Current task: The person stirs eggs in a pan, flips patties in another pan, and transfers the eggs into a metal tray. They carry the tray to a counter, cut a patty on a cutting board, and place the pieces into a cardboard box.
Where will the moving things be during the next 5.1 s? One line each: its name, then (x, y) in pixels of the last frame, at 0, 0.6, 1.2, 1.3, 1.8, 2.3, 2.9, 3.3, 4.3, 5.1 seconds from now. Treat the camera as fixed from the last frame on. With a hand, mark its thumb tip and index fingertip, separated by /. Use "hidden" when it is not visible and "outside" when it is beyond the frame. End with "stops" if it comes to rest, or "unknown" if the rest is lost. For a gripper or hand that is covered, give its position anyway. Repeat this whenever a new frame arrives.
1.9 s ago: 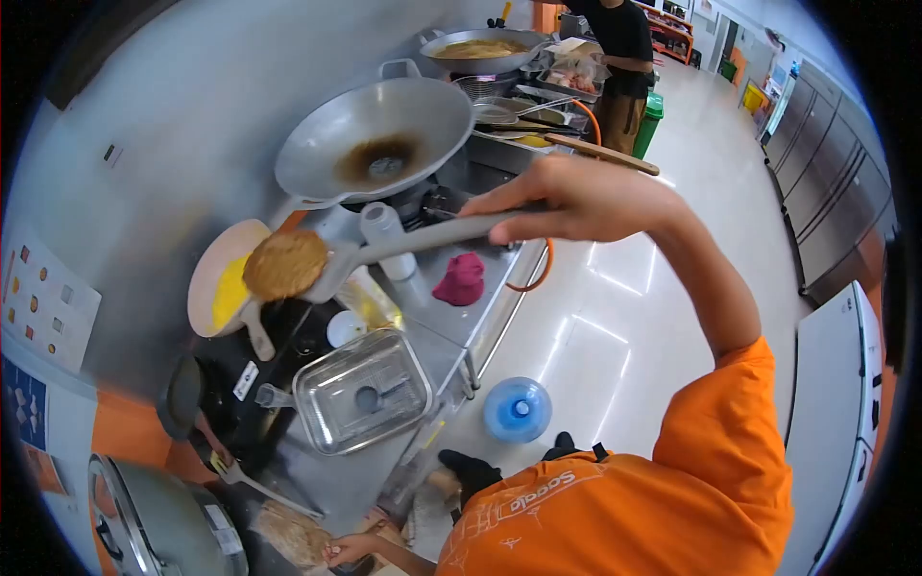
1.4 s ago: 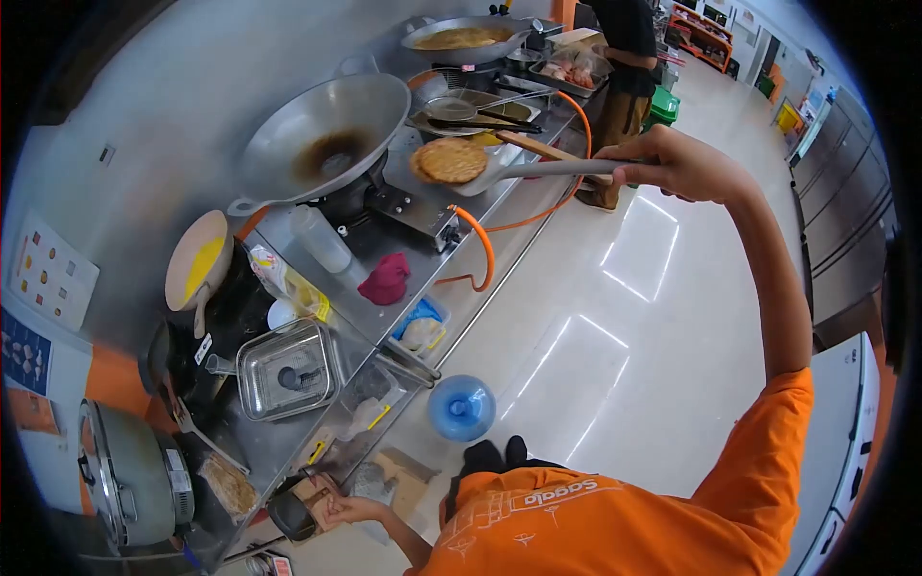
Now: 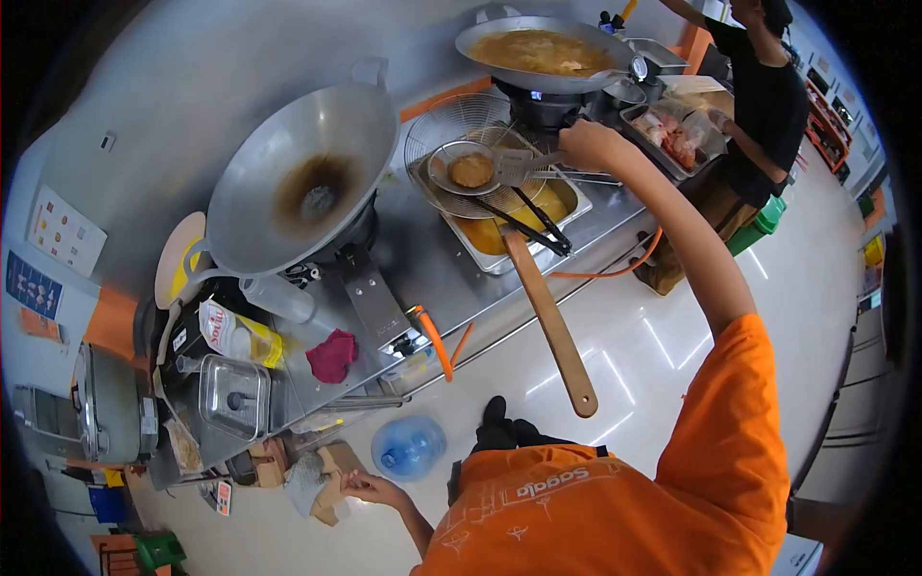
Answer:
grey slotted spatula: (539, 161) (536, 160) (461, 155) (371, 197) (158, 430) (181, 380) stops
egg-stained grey slotted spatula: (173, 407) (173, 407) (173, 407) (173, 407) (173, 407) (173, 407) (173, 407) (173, 407) (172, 400) (136, 402)
left hand: (354, 474)/(348, 476) (382, 542)/(377, 543) outside outside outside outside (247, 557)/(245, 559) (267, 557)/(265, 558) (181, 419)/(170, 420) (138, 416)/(145, 410)
right hand: (571, 159)/(572, 151) (585, 189)/(585, 180) (563, 242)/(553, 212) (486, 333)/(472, 292) (173, 483)/(174, 473) (186, 423)/(184, 415) (197, 422)/(191, 409) (211, 351)/(206, 345) (212, 446)/(203, 434) (147, 426)/(146, 409)

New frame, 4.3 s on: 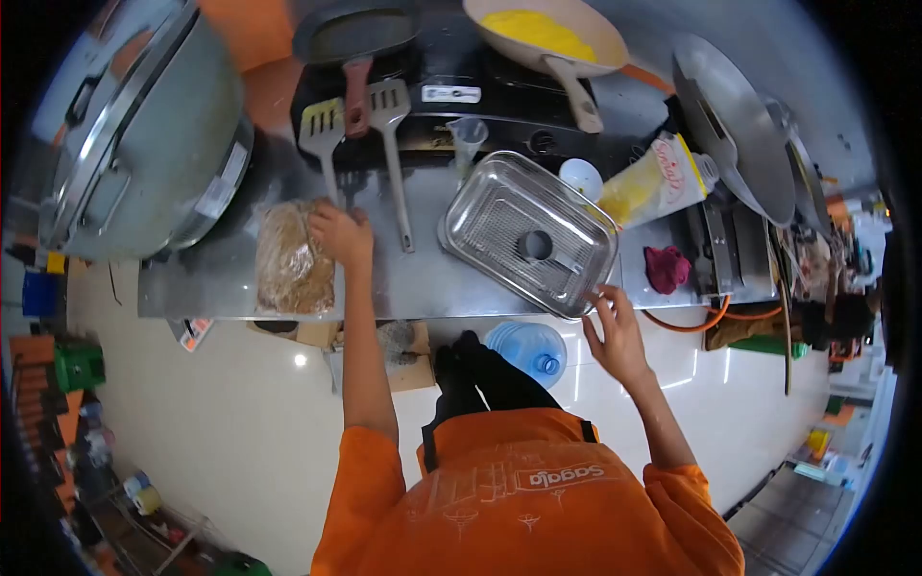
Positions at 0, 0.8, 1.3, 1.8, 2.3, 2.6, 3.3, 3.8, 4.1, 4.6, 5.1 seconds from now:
egg-stained grey slotted spatula: (329, 170) (498, 129) (636, 17) (596, 43) (596, 24) (606, 39) (583, 27) (575, 17) (625, 23) (552, 7) (599, 36)
yellow scrambled eggs: (540, 33) (540, 33) (540, 33) (536, 33) (535, 32) (535, 33) (538, 45) (540, 41) (539, 41) (537, 58) (554, 40)
left hand: (352, 214)/(322, 206) (579, 194)/(583, 192) (580, 83)/(588, 90) (577, 87)/(585, 91) (575, 83)/(586, 87) (573, 83)/(585, 86) (574, 85)/(581, 86) (571, 81)/(574, 86) (574, 84)/(574, 89) (572, 94)/(566, 97) (572, 77)/(578, 79)
right hand: (590, 321)/(591, 296) (597, 241)/(588, 192) (650, 19)/(652, 21) (634, 50)/(621, 46) (622, 27)/(619, 41) (644, 54)/(649, 69) (600, 43)/(596, 30) (599, 35)/(596, 34) (638, 25)/(632, 29) (586, 0)/outside (641, 49)/(623, 39)

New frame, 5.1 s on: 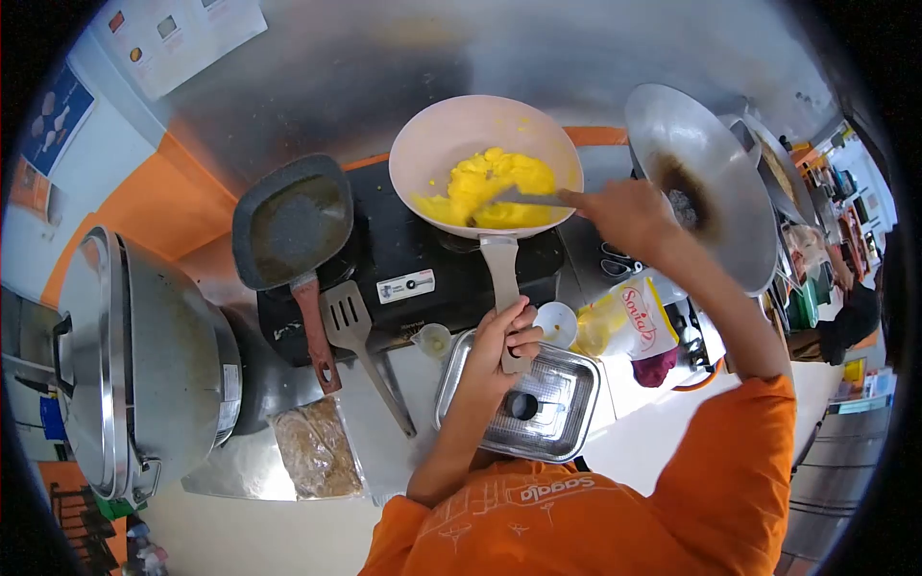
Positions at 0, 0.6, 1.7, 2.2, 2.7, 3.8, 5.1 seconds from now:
egg-stained grey slotted spatula: (545, 200) (543, 162) (507, 209) (554, 196) (508, 208) (584, 175) (528, 190)
pale pink frying pan: (486, 167) (485, 169) (494, 173) (494, 175) (500, 178) stops
left hand: (520, 300)/(527, 300) (529, 305)/(526, 312) (544, 308)/(537, 315) (542, 307)/(536, 316) (547, 310)/(541, 319) stops
right hand: (596, 214)/(573, 199) (584, 187)/(568, 173) (557, 232)/(532, 214) (602, 198)/(580, 185) (553, 216)/(539, 211) (608, 185)/(612, 188) (562, 214)/(542, 187)

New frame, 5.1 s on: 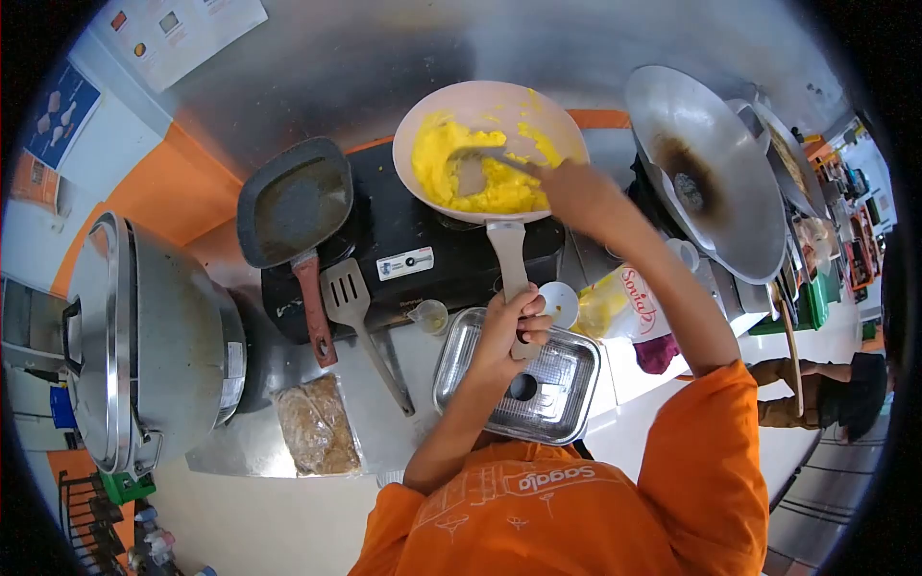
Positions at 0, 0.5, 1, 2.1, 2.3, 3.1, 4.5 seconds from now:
egg-stained grey slotted spatula: (521, 166) (483, 108) (572, 176) (581, 141) (545, 175) (554, 160) (519, 167)
yellow scrambled eggs: (475, 168) (475, 166) (491, 162) (470, 157) (466, 155) (493, 155) (472, 178)
right hand: (556, 190)/(536, 163) (522, 99)/(512, 98) (629, 172)/(602, 167) (604, 127)/(620, 123) (579, 162)/(591, 166) (579, 176)/(582, 173) (577, 198)/(558, 175)

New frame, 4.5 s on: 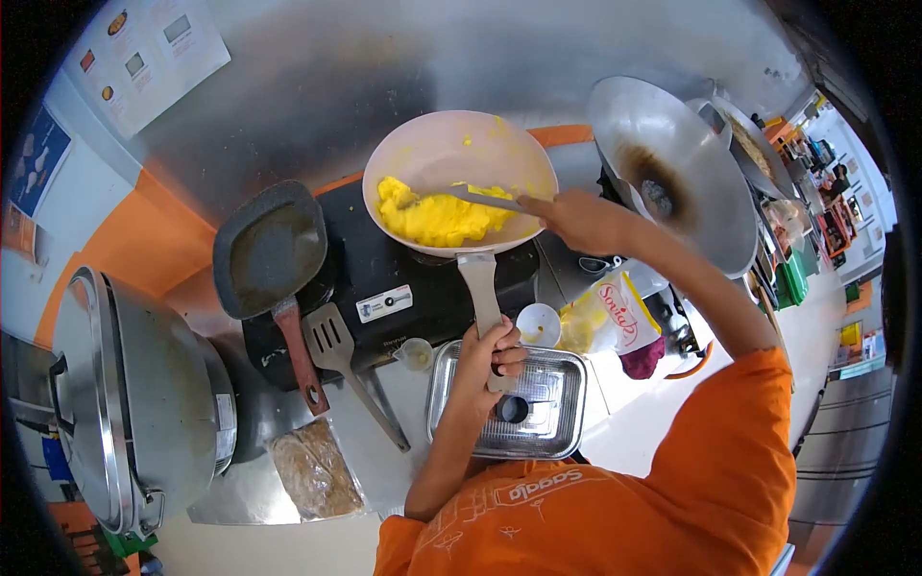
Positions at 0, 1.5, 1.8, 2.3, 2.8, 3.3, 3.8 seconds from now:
egg-stained grey slotted spatula: (490, 200) (459, 230) (445, 216) (554, 215) (485, 190) (478, 190) (504, 206)
yellow scrambled eggs: (444, 216) (449, 192) (451, 190) (452, 201) (444, 180) (444, 198) (447, 202)
right hand: (549, 225)/(528, 204) (508, 242)/(508, 244) (463, 228)/(469, 238) (595, 213)/(576, 204) (503, 213)/(484, 198) (517, 207)/(504, 197) (547, 224)/(515, 212)

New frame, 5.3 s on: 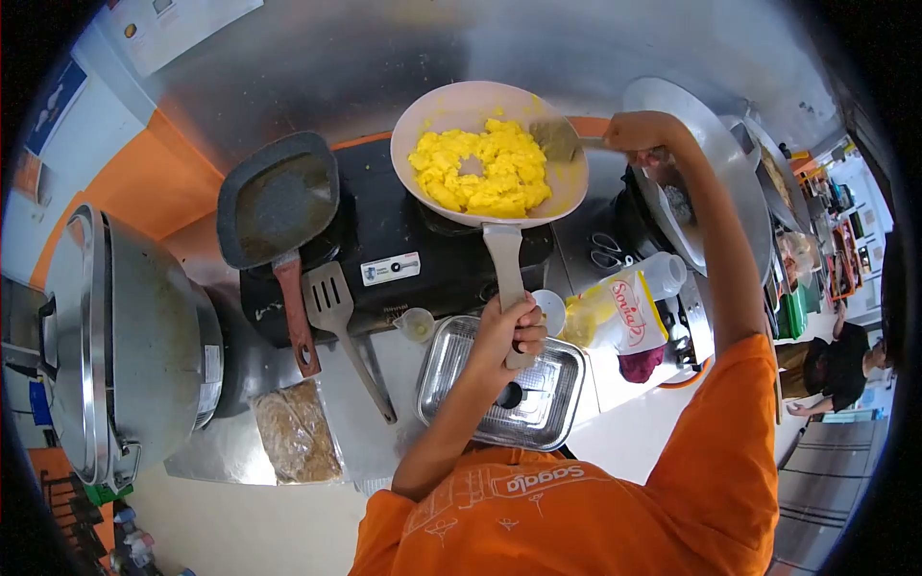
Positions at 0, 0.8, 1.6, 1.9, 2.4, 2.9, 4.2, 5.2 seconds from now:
egg-stained grey slotted spatula: (594, 143) (564, 219) (575, 174) (497, 169) (575, 149) (553, 177) (569, 211) (543, 176)
yellow scrambled eggs: (483, 170) (466, 177) (459, 167) (452, 149) (483, 152) (487, 165) (486, 175) (488, 163)
left hand: (535, 298)/(528, 301) (527, 298)/(520, 302) (530, 298)/(522, 303) (532, 298)/(525, 303) (523, 297)/(513, 305) (527, 294)/(517, 300) (515, 294)/(509, 299) (510, 287)/(525, 291)
right hand: (605, 146)/(618, 150) (624, 250)/(596, 223) (610, 156)/(618, 161) (540, 194)/(528, 192) (597, 170)/(599, 160) (585, 201)/(580, 187) (631, 240)/(601, 210) (579, 207)/(576, 198)

